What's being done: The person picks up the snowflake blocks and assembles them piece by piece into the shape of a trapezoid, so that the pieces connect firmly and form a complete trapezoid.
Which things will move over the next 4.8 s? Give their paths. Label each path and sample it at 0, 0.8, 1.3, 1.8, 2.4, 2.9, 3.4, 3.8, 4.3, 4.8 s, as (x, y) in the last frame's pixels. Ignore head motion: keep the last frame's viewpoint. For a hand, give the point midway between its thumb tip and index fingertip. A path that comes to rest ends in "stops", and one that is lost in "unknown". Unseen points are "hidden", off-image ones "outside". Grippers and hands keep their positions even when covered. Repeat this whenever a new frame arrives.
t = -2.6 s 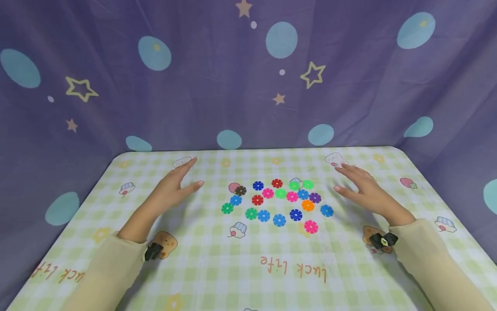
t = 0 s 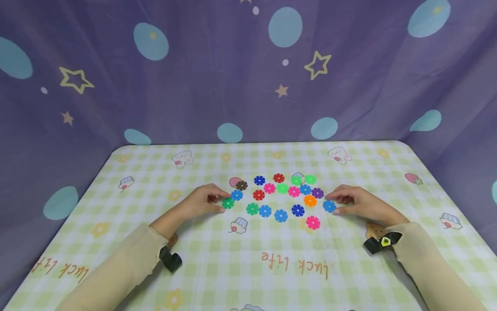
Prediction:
green snowflake block: (228, 203) (228, 203) (228, 204) (228, 203) (227, 203) (226, 202) (226, 200) (230, 199) (233, 191) (249, 195)
light blue snowflake block: (329, 206) (330, 207) (330, 207) (330, 207) (332, 206) (333, 204) (332, 200) (326, 200) (306, 193) (289, 193)
left hand: (223, 204) (223, 203) (223, 203) (223, 203) (223, 203) (222, 203) (221, 203) (223, 200) (226, 194) (241, 196)
right hand: (324, 205) (324, 205) (324, 206) (325, 206) (326, 207) (325, 206) (326, 204) (322, 203) (304, 198) (289, 197)

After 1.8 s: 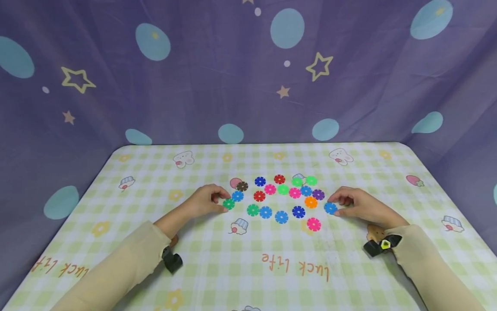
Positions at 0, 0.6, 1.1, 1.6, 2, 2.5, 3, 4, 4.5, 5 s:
green snowflake block: (228, 204) (228, 204) (227, 203) (226, 200) (230, 200) (233, 192) (250, 196) (267, 202) (267, 204) (268, 207)
light blue snowflake block: (331, 208) (333, 208) (333, 205) (332, 202) (326, 202) (307, 194) (290, 194) (282, 200) stops
left hand: (224, 204) (223, 204) (222, 204) (221, 204) (223, 201) (226, 195) (242, 197) (258, 205) (258, 206) (257, 209)
right hand: (326, 207) (327, 208) (326, 208) (327, 206) (323, 204) (305, 199) (289, 199) (281, 204) stops

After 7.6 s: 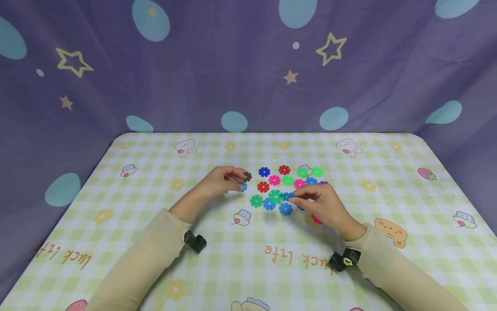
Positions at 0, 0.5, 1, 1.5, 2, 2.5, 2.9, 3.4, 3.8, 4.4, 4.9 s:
green snowflake block: (276, 197) (275, 198) (274, 199) (274, 199) (275, 198) (279, 191) (283, 186) (284, 184) (285, 185) (284, 187) (283, 191)
light blue snowflake block: (287, 196) (287, 197) (286, 198) (286, 198) (287, 197) (292, 189) (296, 185) (297, 184) (297, 184) (296, 186) (295, 190)
light blue snowflake block: (242, 186) (241, 187) (240, 187) (238, 187) (240, 190) (257, 182) (267, 181) (270, 181) (271, 182) (272, 183) (272, 187)
left hand: (239, 183) (236, 186) (234, 188) (233, 190) (235, 190) (249, 181) (259, 183) (261, 185) (263, 185) (264, 186) (264, 189)
right hand: (284, 201) (284, 201) (283, 202) (283, 202) (284, 201) (289, 195) (293, 190) (294, 189) (295, 189) (293, 191) (290, 196)

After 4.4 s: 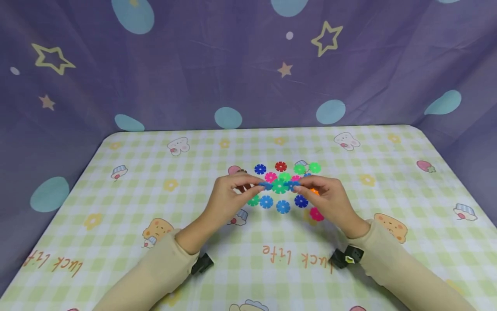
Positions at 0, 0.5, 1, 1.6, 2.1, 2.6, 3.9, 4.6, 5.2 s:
green snowflake block: (253, 200) (253, 200) (253, 200) (253, 200) (253, 200) (253, 200) (253, 189) stops
left hand: (260, 186) (260, 189) (260, 192) (257, 183) (246, 192) (247, 199) (245, 196) (244, 190) (246, 192)

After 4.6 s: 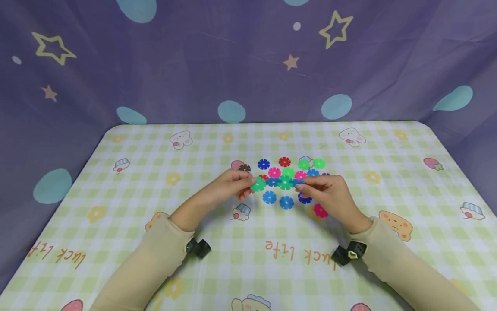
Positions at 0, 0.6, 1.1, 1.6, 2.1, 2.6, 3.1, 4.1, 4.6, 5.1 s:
green snowflake block: (285, 183) (284, 185) (286, 186) (285, 187) (286, 186) (296, 194) (301, 190) (304, 188) stops
light blue snowflake block: (298, 182) (297, 184) (298, 185) (298, 186) (299, 185) (308, 192) (314, 189) (317, 187) stops
light blue snowflake block: (273, 182) (272, 184) (273, 186) (273, 185) (274, 185) (284, 193) (289, 189) (292, 186) stops
green snowflake block: (258, 184) (260, 185) (261, 188) (263, 187) (263, 187) (271, 195) (277, 190) (280, 187) stops
brown snowflake block: (245, 168) (245, 168) (245, 168) (245, 168) (245, 168) (245, 168) (245, 169) (245, 171) (247, 180) (263, 183)
left hand: (247, 186) (250, 188) (250, 190) (251, 189) (251, 188) (259, 197) (250, 179) (239, 172) (240, 181) (257, 186)
right hand: (292, 187) (291, 189) (292, 190) (291, 190) (290, 191) (280, 195) (284, 193) (287, 190) stops

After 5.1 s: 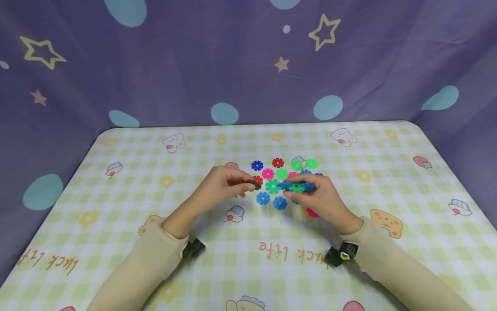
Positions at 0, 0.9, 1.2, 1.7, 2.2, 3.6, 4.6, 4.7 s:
brown snowflake block: (255, 184) (260, 185) (260, 186) (261, 185) (260, 186) (267, 185) stops
left hand: (249, 188) (255, 187) (255, 187) (257, 188) stops

